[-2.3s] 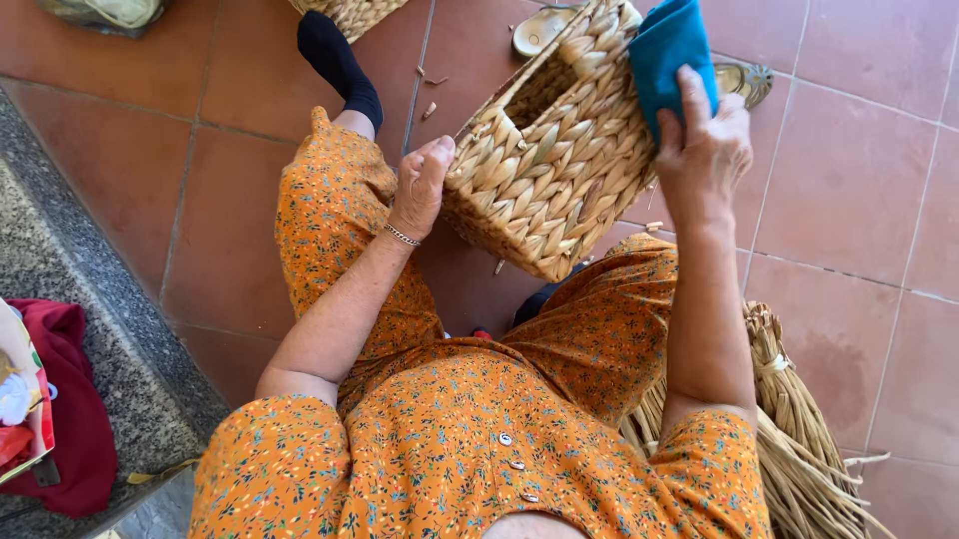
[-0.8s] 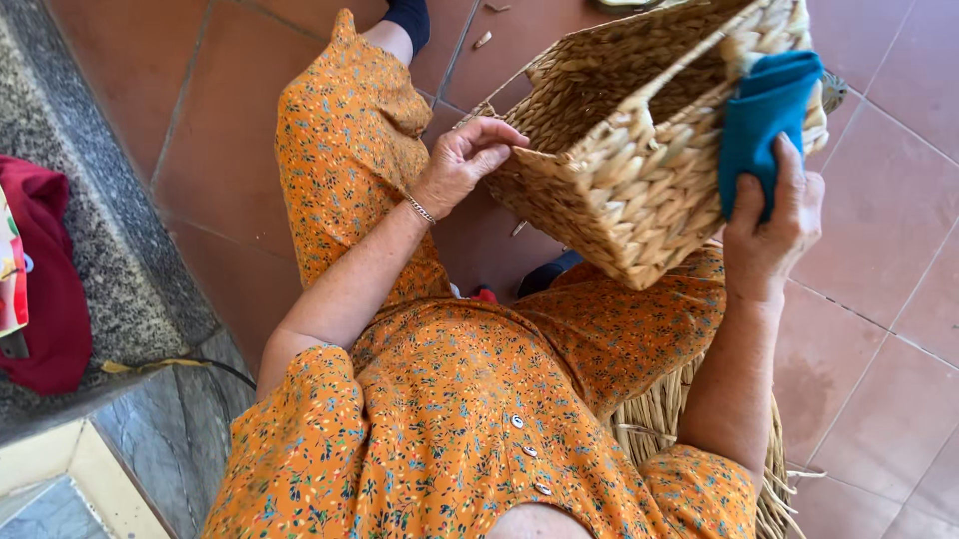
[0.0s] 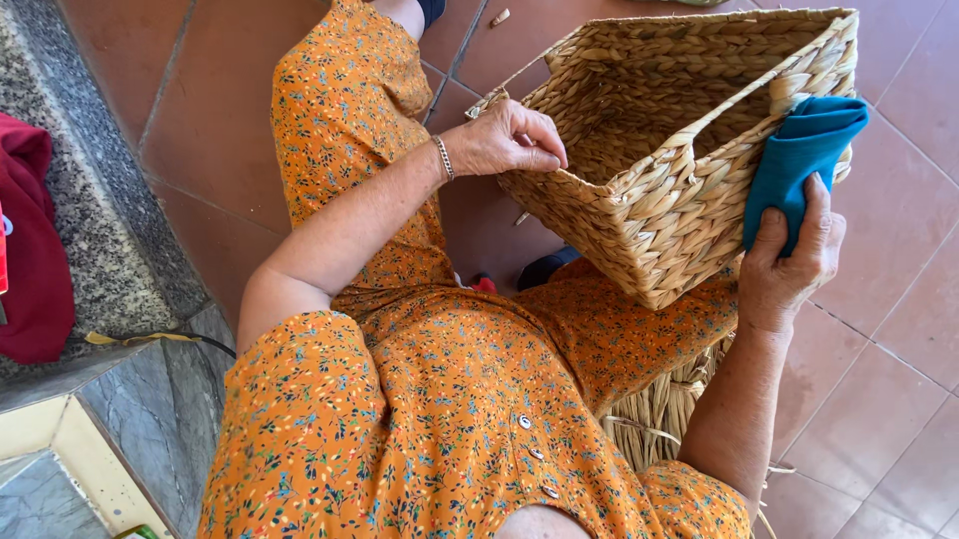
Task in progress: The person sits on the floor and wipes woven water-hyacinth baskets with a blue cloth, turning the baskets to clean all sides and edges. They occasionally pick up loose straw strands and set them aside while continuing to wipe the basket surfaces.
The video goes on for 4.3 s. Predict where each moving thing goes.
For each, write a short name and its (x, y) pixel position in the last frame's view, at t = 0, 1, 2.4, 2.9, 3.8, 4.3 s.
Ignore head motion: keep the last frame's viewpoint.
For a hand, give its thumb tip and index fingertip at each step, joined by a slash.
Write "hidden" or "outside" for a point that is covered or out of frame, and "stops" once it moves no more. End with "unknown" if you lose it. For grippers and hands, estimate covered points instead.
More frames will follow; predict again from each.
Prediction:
left hand: (556, 168)/(562, 163) (555, 181)/(565, 177) (546, 193)/(545, 190) (557, 193)/(558, 189) stops

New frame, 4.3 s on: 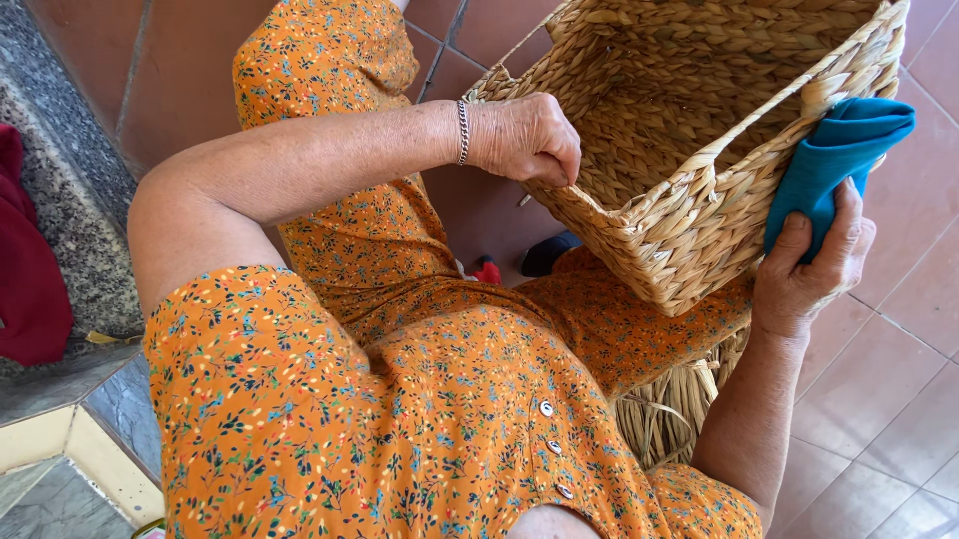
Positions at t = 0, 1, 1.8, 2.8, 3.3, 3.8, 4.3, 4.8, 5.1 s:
blue cloth: (833, 165) (824, 161) (815, 140) (603, 205) (915, 13) (888, 60) (823, 74) (763, 113) (645, 129)
woven water-hyacinth basket: (697, 138) (686, 133) (676, 135) (711, 116) (666, 96) (680, 111) (642, 90) (581, 76) (556, 91)
left hand: (561, 187)/(564, 183) (541, 183)/(548, 178) (537, 160)/(552, 153) (593, 73)/(587, 78) (602, 16)/(600, 25) (603, 26)/(601, 45) outside outside outside
right hand: (803, 218)/(843, 191) (796, 213)/(835, 185) (773, 195)/(823, 166) (614, 256)/(616, 240) (833, 71)/(904, 35) (856, 84)/(940, 48) (791, 125)/(845, 85) (749, 156)/(777, 117) (637, 141)/(658, 122)

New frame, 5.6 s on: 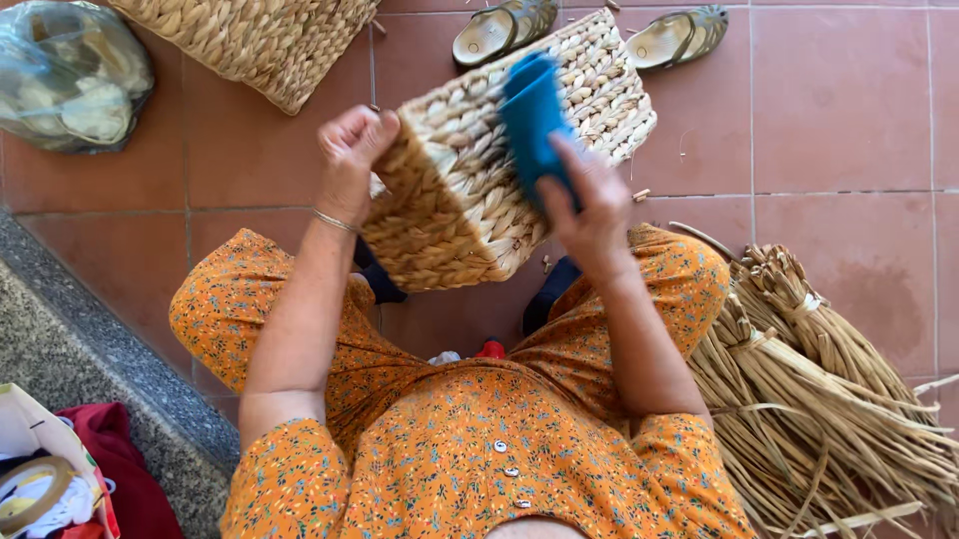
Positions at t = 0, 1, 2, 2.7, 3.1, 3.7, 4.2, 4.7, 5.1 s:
blue cloth: (536, 127) (537, 78) (418, 202) (394, 255) (608, 90) (592, 100) (443, 206) (387, 251) (613, 78)
woven water-hyacinth basket: (494, 157) (471, 173) (491, 158) (490, 164) (485, 177) (479, 179) (492, 178) (502, 168) (496, 176)
left hand: (396, 114)/(382, 146) (342, 176)/(352, 177) (346, 169)/(359, 185) (349, 173)/(362, 191) (369, 182)/(374, 200) (366, 183)/(370, 201) (358, 176)/(372, 186) (370, 177)/(382, 193) (380, 178)/(393, 198)
right hand: (542, 181)/(554, 138) (553, 111)/(544, 75) (455, 247)/(439, 225) (457, 263)/(426, 245) (604, 115)/(626, 75) (599, 127)/(612, 85) (503, 220)/(470, 204) (441, 273)/(406, 257) (606, 106)/(625, 64)

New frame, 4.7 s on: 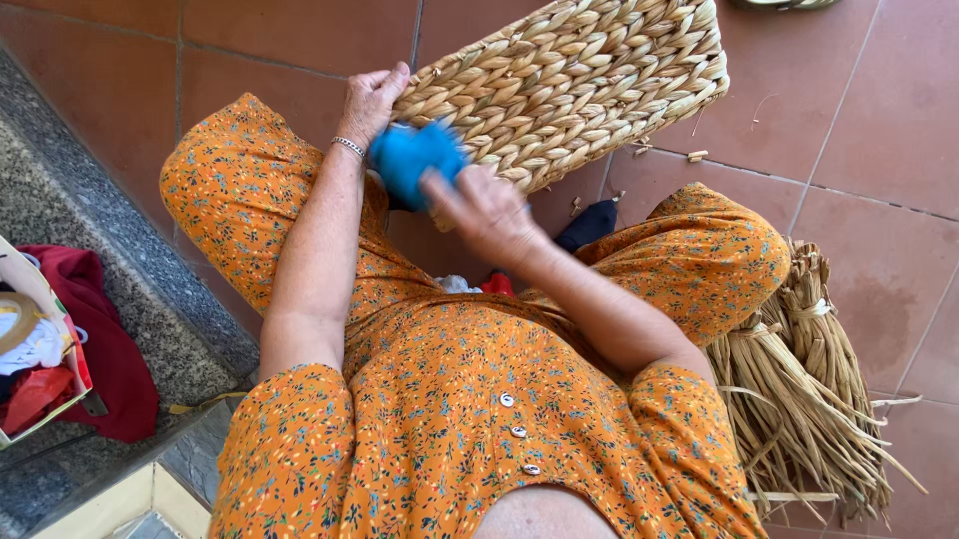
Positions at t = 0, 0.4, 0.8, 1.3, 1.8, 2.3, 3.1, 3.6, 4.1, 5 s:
blue cloth: (415, 162) (726, 13) (458, 163) (473, 132) (707, 26) (634, 44) (727, 42) (807, 73) (646, 58) (651, 28)
woven water-hyacinth basket: (562, 93) (552, 100) (568, 88) (551, 92) (512, 99) (491, 94) (497, 120) (607, 83) (578, 99) (568, 93)
left hand: (407, 64)/(416, 87) (420, 69)/(428, 96) (420, 72)/(420, 104) (403, 70)/(406, 84) (395, 68)/(397, 79) (378, 55)/(374, 67) outside/(522, 21) (535, 17)/(509, 59) (482, 26)/(470, 57) (429, 55)/(454, 49)
right hand: (468, 201)/(436, 175) (704, 46)/outside (506, 187)/(475, 167) (504, 180)/(494, 147) (673, 80)/(699, 58) (627, 93)/(651, 48) (694, 91)/(738, 59) (790, 117)/(834, 68) (663, 125)/(680, 78) (620, 115)/(645, 68)

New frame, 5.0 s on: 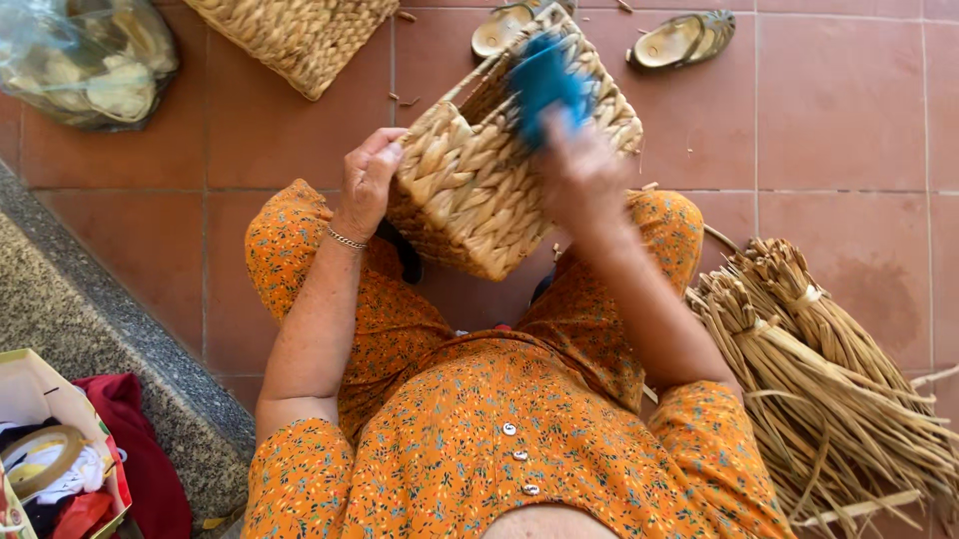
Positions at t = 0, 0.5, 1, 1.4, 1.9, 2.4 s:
blue cloth: (548, 90) (628, 48) (608, 78) (847, 153) (766, 178) (725, 179)
woven water-hyacinth basket: (506, 150) (492, 136) (488, 128) (635, 105) (767, 90) (866, 78)
left hand: (395, 145)/(414, 139) (407, 115)/(416, 122) (396, 86)/(402, 114) outside/(616, 4) unknown
right hand: (549, 155)/(552, 116) (608, 87)/(631, 43) (609, 126)/(622, 89) (822, 188)/(868, 174) (744, 219)/(790, 192) (709, 219)/(747, 187)

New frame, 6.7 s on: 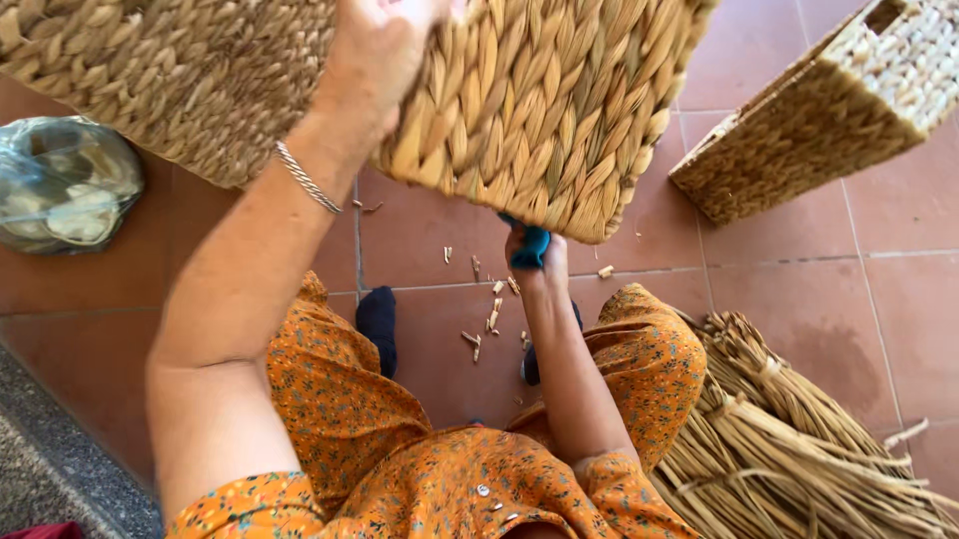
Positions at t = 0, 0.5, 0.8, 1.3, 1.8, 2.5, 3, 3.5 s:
blue cloth: (527, 244) (710, 299) (563, 227) (583, 136) (500, 186) (637, 95) (483, 176) (409, 307)
woven water-hyacinth basket: hidden (532, 214) (514, 210) (520, 243) (526, 223) (524, 204) (520, 207) (496, 199)
right hand: (550, 209)/(531, 209) (685, 331)/(719, 309) (563, 278)/(571, 237) (593, 181)/(584, 159) (535, 225)/(525, 204) (617, 119)/(630, 88) (521, 220)/(510, 193) (460, 316)/(442, 301)

